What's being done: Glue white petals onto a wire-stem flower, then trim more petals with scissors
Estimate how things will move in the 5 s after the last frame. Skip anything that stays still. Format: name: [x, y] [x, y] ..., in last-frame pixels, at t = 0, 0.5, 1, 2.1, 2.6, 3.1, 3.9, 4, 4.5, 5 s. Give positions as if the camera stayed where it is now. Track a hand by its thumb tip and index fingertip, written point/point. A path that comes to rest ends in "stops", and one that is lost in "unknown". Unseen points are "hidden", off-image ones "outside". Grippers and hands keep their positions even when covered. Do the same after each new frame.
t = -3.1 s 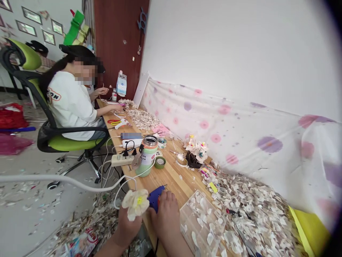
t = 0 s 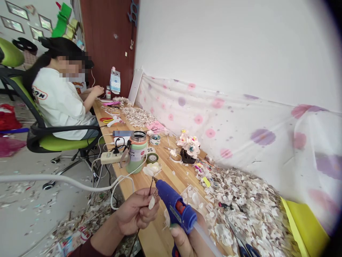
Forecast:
white flower on wire stem: [153, 170] [153, 171] [149, 169] [143, 159] [148, 162] [159, 166] [169, 174] stops
blue hot glue gun: hidden [176, 205] hidden [159, 174] [162, 180] stops
small white petal: [152, 203] [152, 203] [149, 201] [152, 185] [161, 187] [178, 179] [172, 181] [173, 181] [173, 179] [170, 185]
left hand: [155, 198]/[149, 203] [155, 199]/[150, 204] [150, 194]/[147, 200] [153, 177]/[148, 186] [160, 179]/[156, 187] [161, 182]/[160, 192] [172, 191]/[168, 202] stops

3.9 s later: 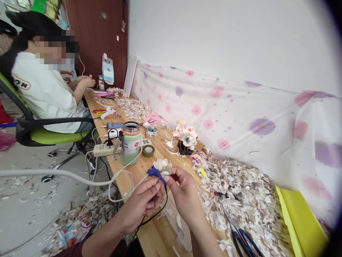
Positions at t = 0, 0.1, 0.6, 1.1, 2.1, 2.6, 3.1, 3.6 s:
white flower on wire stem: [162, 166] [162, 165] [162, 166] [162, 166] [164, 168] [164, 169] [164, 169] [154, 159]
left hand: [164, 183]/[161, 193] [165, 183]/[161, 194] [165, 182]/[163, 193] [164, 182]/[162, 193] [166, 185]/[165, 195] [167, 185]/[165, 195] [167, 186]/[164, 196] [156, 176]/[160, 186]
right hand: [165, 176]/[164, 179] [166, 175]/[164, 177] [169, 173]/[167, 174] [165, 179]/[164, 185] [171, 173]/[168, 175] [172, 175]/[169, 176] [172, 175]/[168, 174] [181, 175]/[176, 177]

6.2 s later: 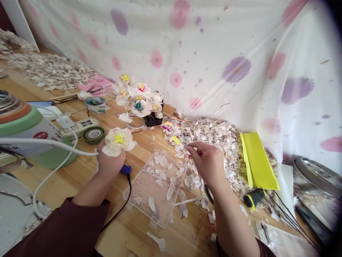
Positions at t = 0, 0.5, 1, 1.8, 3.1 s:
right hand: [187, 147]/[187, 151] [177, 175]/[178, 178] [179, 178]/[172, 180] [179, 178]/[171, 178] [164, 175]/[161, 178]

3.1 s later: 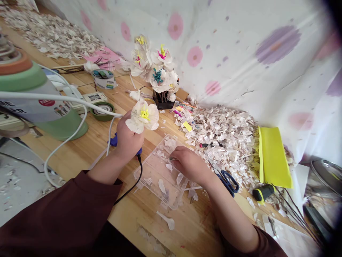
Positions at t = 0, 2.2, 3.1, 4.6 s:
white flower on wire stem: hidden hidden [195, 129] [229, 124]
small white petal: hidden [210, 133] [282, 140] [234, 143]
right hand: [175, 160]/[172, 163] [203, 142]/[205, 141] [276, 144]/[266, 150] [234, 145]/[226, 149]

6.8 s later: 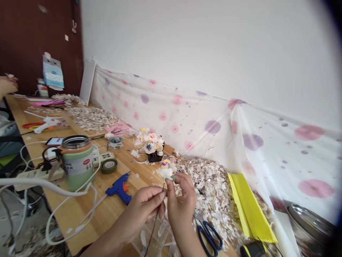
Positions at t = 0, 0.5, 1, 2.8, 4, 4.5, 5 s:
white flower on wire stem: [166, 171] [165, 172] [163, 173] [158, 170] [170, 171] [167, 171] [160, 169]
left hand: [169, 191]/[164, 206] [165, 188]/[159, 205] [161, 184]/[155, 204] [155, 185]/[151, 203] [160, 196]/[159, 208] [161, 194]/[158, 208] [155, 187]/[154, 197]
right hand: [171, 180]/[168, 183] [170, 181]/[167, 182] [168, 182]/[166, 184] [158, 186]/[153, 188] [163, 187]/[163, 202] [163, 186]/[159, 200] [167, 186]/[165, 191]

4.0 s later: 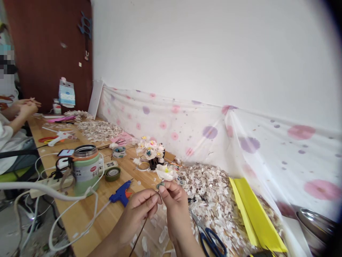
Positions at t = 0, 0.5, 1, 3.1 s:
white flower on wire stem: [166, 172] [164, 172] [157, 170] [146, 164]
left hand: [157, 195]/[157, 207] [158, 193]/[156, 207] [152, 187]/[152, 196] [154, 168]/[152, 167]
right hand: [159, 185]/[159, 199] [159, 184]/[156, 197] [163, 185]/[161, 189] unknown

